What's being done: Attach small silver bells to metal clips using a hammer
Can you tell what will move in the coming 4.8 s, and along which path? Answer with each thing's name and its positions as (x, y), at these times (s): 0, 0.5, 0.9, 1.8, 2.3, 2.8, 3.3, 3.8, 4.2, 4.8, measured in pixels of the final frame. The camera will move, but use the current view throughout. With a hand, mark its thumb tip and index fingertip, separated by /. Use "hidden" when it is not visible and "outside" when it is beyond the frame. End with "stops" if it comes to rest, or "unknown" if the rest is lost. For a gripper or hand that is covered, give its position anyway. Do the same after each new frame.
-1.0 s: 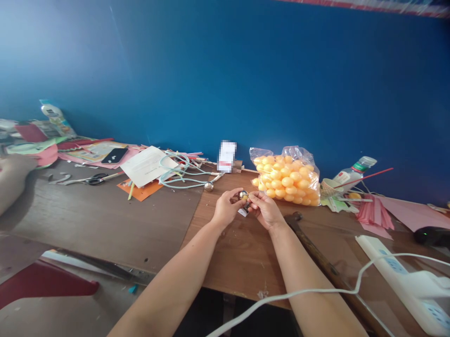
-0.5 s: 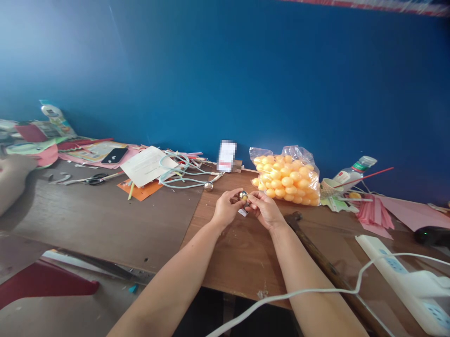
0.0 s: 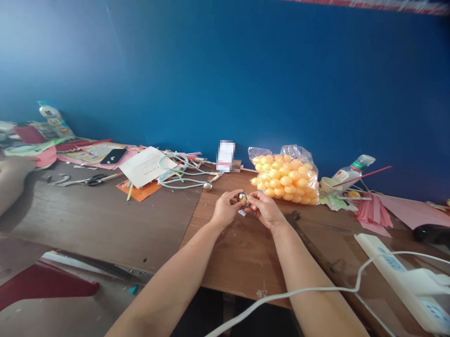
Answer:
small shiny silver bell: (243, 198) (243, 198) (245, 198) (244, 196) (241, 195) (234, 192) (234, 191) (237, 192) (240, 194) (243, 195)
left hand: (245, 203)/(243, 191) (248, 201)/(244, 191) (248, 201)/(243, 190) (241, 192)/(242, 188) (238, 191)/(239, 188) (231, 187)/(233, 184) (229, 188)/(232, 184) (232, 189)/(235, 186) (236, 191)/(237, 188) (239, 193)/(241, 187)
right hand: (247, 197)/(251, 198) (247, 197)/(250, 196) (253, 190)/(251, 195) (273, 181)/(270, 189) (281, 202)/(280, 208) (256, 203)/(256, 207) (245, 207)/(243, 208) (254, 194)/(254, 198) (249, 196)/(249, 196) (249, 197)/(248, 196)

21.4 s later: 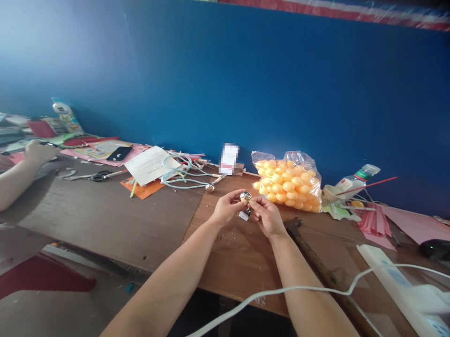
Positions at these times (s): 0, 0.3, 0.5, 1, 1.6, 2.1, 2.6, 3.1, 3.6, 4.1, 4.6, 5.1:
left hand: (249, 202)/(245, 190) (249, 203)/(245, 191) (249, 203)/(245, 191) (249, 203)/(246, 191) (249, 203)/(245, 191) (249, 202)/(246, 191) (249, 203)/(246, 192) (249, 203)/(245, 193) (248, 202)/(246, 193) (246, 199)/(246, 196) (247, 199)/(246, 197) (241, 194)/(242, 193)
right hand: (251, 202)/(252, 202) (251, 201)/(252, 202) (251, 202)/(252, 202) (251, 202)/(252, 202) (251, 202)/(252, 203) (251, 201)/(254, 199) (250, 202)/(253, 199) (250, 202)/(253, 201) (252, 201)/(253, 200) (254, 198)/(252, 202) (260, 195)/(260, 197) (296, 231)/(302, 226)

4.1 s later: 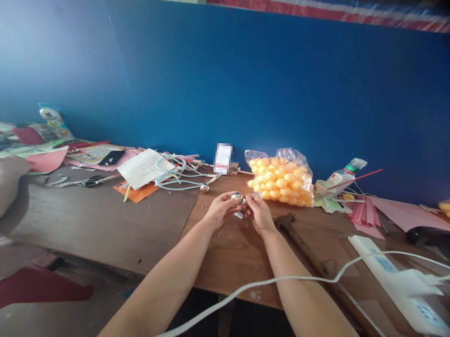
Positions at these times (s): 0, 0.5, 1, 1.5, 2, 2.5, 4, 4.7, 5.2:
claw hammer with wooden handle: (311, 256) (311, 256) (313, 261) (312, 264) (276, 266) (271, 264) (320, 259) stops
right hand: (247, 196)/(246, 200) (253, 192)/(254, 195) (290, 226)/(295, 220) (293, 236)/(295, 242) (265, 227)/(257, 227) (261, 226)/(255, 229) (272, 218)/(269, 214) (243, 205)/(243, 206) (239, 208)/(240, 206)

